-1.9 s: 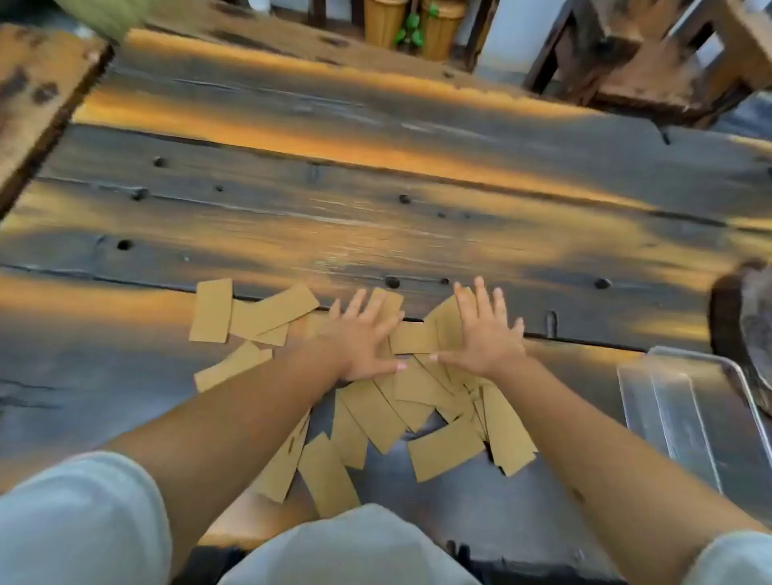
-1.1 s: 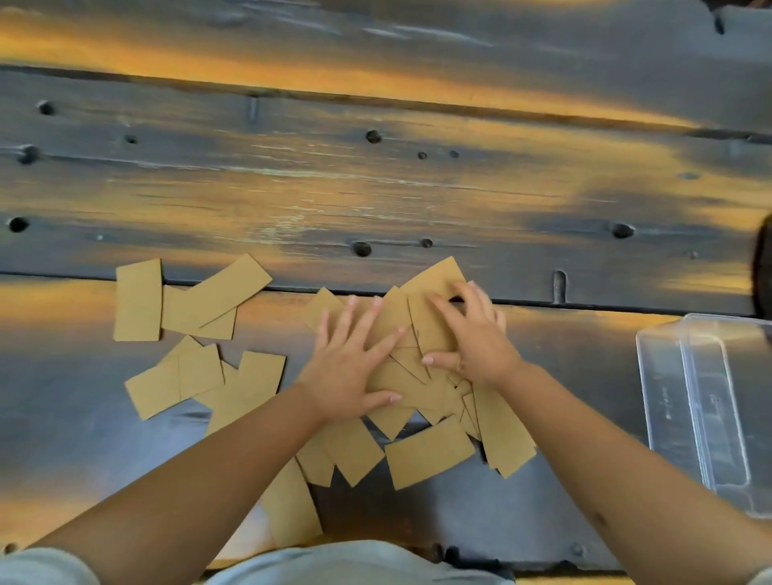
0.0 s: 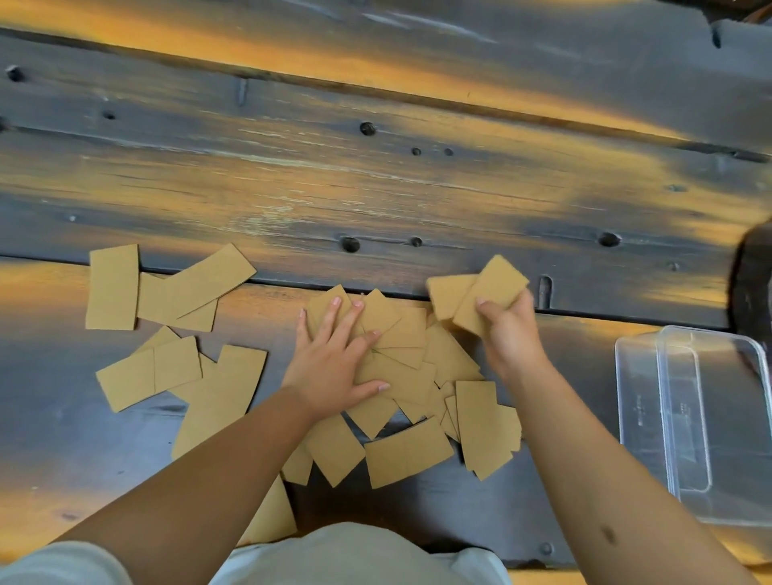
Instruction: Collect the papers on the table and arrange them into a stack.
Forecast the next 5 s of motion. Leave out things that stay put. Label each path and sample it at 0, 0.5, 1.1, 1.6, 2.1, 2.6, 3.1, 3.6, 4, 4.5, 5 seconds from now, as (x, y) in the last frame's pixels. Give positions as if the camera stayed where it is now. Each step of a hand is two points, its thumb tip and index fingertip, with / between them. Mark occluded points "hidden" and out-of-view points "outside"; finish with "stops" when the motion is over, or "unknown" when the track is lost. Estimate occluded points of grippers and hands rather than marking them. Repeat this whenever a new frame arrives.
stack of brown paper cards: (404, 344) (383, 337) (385, 335) (387, 329) (386, 325) (373, 320) (386, 288) (391, 221) (382, 221) (375, 222) (362, 228)
left hand: (388, 381)/(370, 333) (386, 401)/(381, 325) (386, 384)/(372, 314) (395, 359)/(377, 301) (399, 351)/(376, 287) (388, 338)/(352, 276) (381, 269)/(361, 189) (370, 226)/(378, 219) (363, 237)/(369, 215) (362, 235)/(355, 213) (347, 242)/(338, 205)
right hand: (476, 301)/(497, 282) (370, 342)/(402, 303) (374, 349)/(399, 305) (379, 337)/(386, 282) (373, 331)/(383, 283) (363, 344)/(373, 288) (395, 298)/(389, 239) (419, 236)/(389, 182) (403, 239)/(404, 190) (404, 245)/(395, 228) (384, 247)/(375, 216)

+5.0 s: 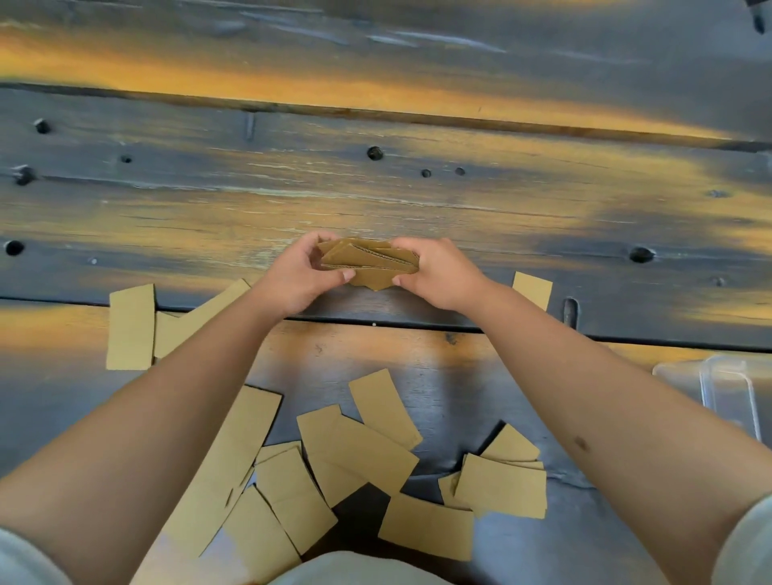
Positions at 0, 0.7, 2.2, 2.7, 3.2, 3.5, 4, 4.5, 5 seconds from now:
stack of brown paper cards: (369, 261) (361, 267) (394, 267) (390, 270) (396, 272) (397, 270) (396, 273) (393, 273) (464, 336)
left hand: (354, 276)/(344, 238) (337, 280)/(337, 257) (373, 275)/(359, 261) (381, 282)/(374, 209) (373, 284)/(367, 258) (380, 280)/(367, 261) (382, 281)/(367, 262) (386, 283)/(367, 268) (465, 361)/(442, 345)
right hand: (393, 279)/(384, 247) (394, 281)/(400, 278) (414, 281)/(422, 250) (407, 278)/(394, 251) (407, 286)/(413, 261) (401, 284)/(402, 240) (402, 288)/(410, 262) (393, 290)/(408, 271) (481, 337)/(489, 328)

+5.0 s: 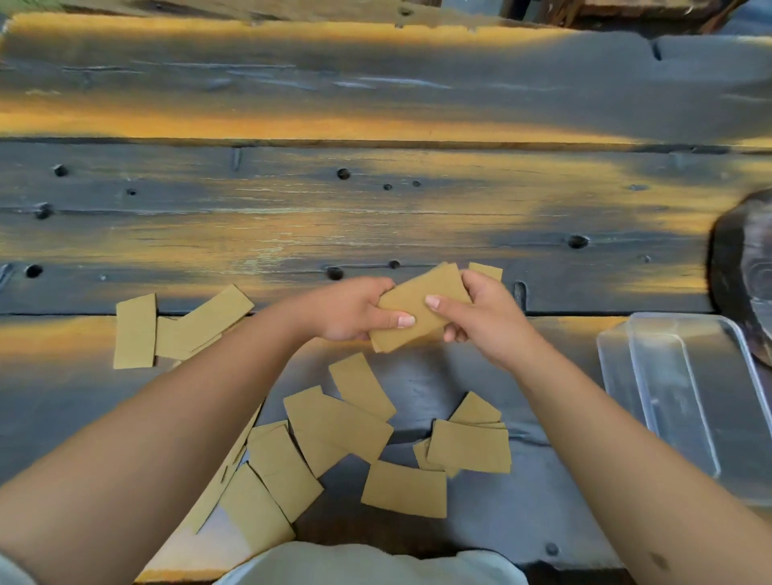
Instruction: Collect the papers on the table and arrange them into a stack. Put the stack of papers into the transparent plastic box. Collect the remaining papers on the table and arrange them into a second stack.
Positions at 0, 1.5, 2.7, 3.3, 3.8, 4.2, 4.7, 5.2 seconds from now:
stack of brown paper cards: (419, 306) (627, 344) stops
stack of brown paper cards: (183, 332) (183, 332) (183, 332) (183, 332) (183, 332) (186, 335) (264, 312) (263, 327)
left hand: (414, 319)/(399, 313) (626, 479)/(656, 445) (653, 491)/(674, 443) (488, 438)/(491, 369) (271, 406)/(237, 360) (213, 365)/(156, 328) (243, 368)/(221, 314) (238, 383)/(208, 318)
right hand: (425, 298)/(433, 293) (647, 346)/(649, 353) (681, 350)/(637, 369) (528, 305)/(536, 282) (416, 332)/(417, 308) (397, 329)/(414, 274) (293, 350)/(265, 315) (252, 333)/(256, 276)

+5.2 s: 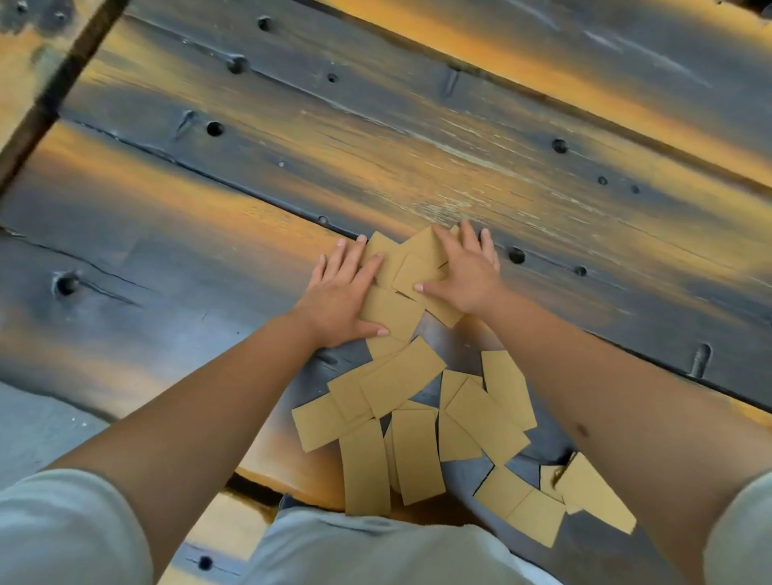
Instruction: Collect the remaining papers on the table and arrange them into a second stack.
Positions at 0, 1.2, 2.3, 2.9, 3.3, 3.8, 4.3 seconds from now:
stack of brown paper cards: (408, 277) (417, 272) (398, 252) (354, 253) (383, 251) (375, 266) (383, 270)
left hand: (386, 331)/(378, 252) (389, 300)/(373, 232) (395, 267)/(396, 205) (316, 247)/(323, 249) (310, 274)/(315, 269) (372, 278)/(345, 267) (366, 281)/(368, 244)
right hand: (415, 285)/(435, 227) (418, 289)/(426, 267) (410, 270)/(407, 237) (402, 270)/(398, 240) (421, 264)/(419, 241) (395, 284)/(395, 255) (394, 283)/(396, 260)

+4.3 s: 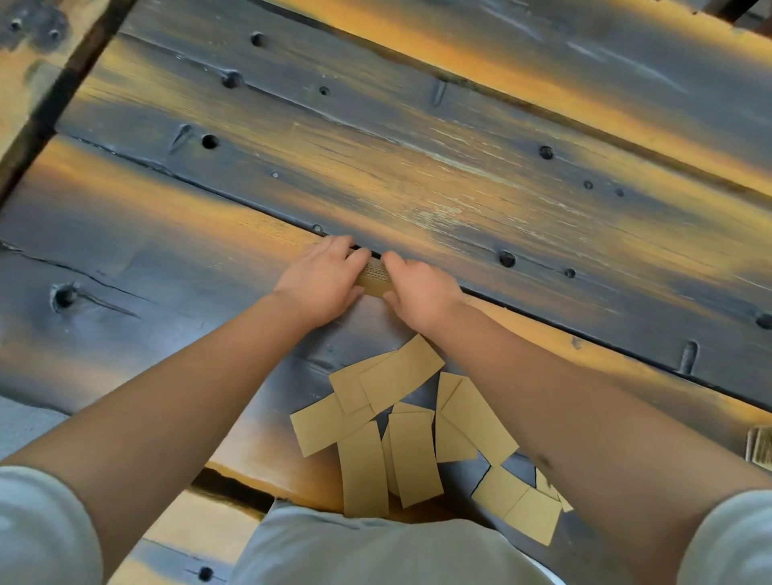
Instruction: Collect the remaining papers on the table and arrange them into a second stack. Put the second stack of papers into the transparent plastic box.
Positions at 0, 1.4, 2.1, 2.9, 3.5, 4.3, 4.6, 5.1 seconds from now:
stack of brown paper cards: (375, 276) (381, 290) (431, 317) outside outside outside stops
left hand: (360, 287)/(362, 251) (370, 298)/(369, 276) (425, 346)/(421, 333) outside outside outside outside outside
right hand: (387, 288)/(389, 266) (389, 299)/(394, 278) (431, 331)/(448, 286) outside outside outside outside outside

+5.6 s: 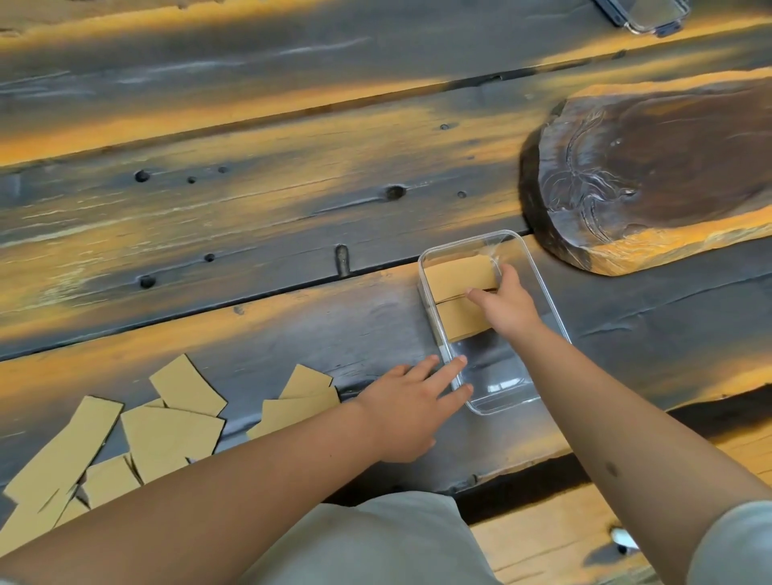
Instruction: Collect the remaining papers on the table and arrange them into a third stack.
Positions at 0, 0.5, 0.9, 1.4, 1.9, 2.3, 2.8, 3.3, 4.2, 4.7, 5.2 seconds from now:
stack of brown paper cards: (299, 402) (299, 402) (297, 409) (316, 405) (309, 405) (271, 451) (260, 463) (255, 470) (269, 449) (296, 452) (296, 450)
left hand: (433, 431)/(472, 378) (278, 467)/(278, 396) (221, 553)/(222, 483) (222, 551)/(230, 488) (229, 561)/(222, 494) (260, 536)/(245, 473) (227, 545)/(212, 483) (224, 491)/(211, 465) (268, 459)/(243, 430) (274, 471)/(262, 455) (281, 471)/(270, 440)
right hand: (466, 287)/(498, 266) (388, 348)/(418, 297) (294, 459)/(280, 381) (306, 448)/(332, 405) (305, 449)/(315, 406) (270, 503)/(270, 437) (255, 507)/(267, 436) (255, 529)/(263, 449) (292, 460)/(252, 438) (307, 464)/(301, 443) (316, 452)/(301, 450)

